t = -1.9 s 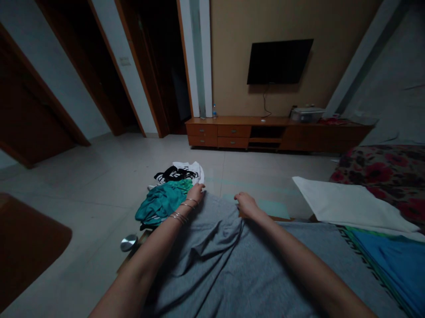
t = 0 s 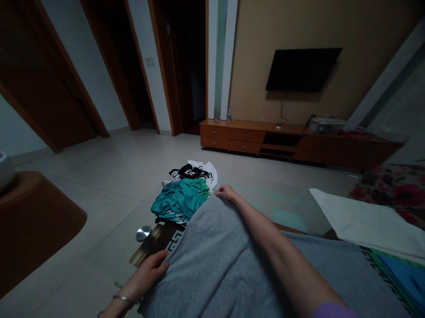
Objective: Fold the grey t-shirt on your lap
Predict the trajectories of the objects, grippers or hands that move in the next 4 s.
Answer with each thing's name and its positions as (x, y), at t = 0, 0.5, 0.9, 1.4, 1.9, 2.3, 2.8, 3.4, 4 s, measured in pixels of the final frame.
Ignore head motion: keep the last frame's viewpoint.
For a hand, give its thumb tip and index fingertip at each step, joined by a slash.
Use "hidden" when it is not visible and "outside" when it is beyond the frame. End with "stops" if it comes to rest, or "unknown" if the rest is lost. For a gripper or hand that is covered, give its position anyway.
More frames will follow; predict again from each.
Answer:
grey t-shirt: (226, 263) (226, 265) (227, 264) (225, 267) (223, 263) (235, 275) (235, 276) (222, 293) (224, 297)
left hand: (173, 262)/(171, 267) (175, 260)/(172, 266) (175, 259)/(172, 265) (174, 260)/(171, 265) (169, 270)/(167, 274) (170, 299)/(173, 276) (174, 313)/(184, 285) outside/(180, 310) outside/(149, 317)
right hand: (217, 194)/(219, 196) (228, 200)/(227, 198) (225, 197)/(228, 199) (244, 210)/(237, 208) (236, 209)/(243, 211) (241, 213)/(242, 212) (245, 210)/(249, 212) (188, 235)/(187, 239) (192, 237)/(191, 234)

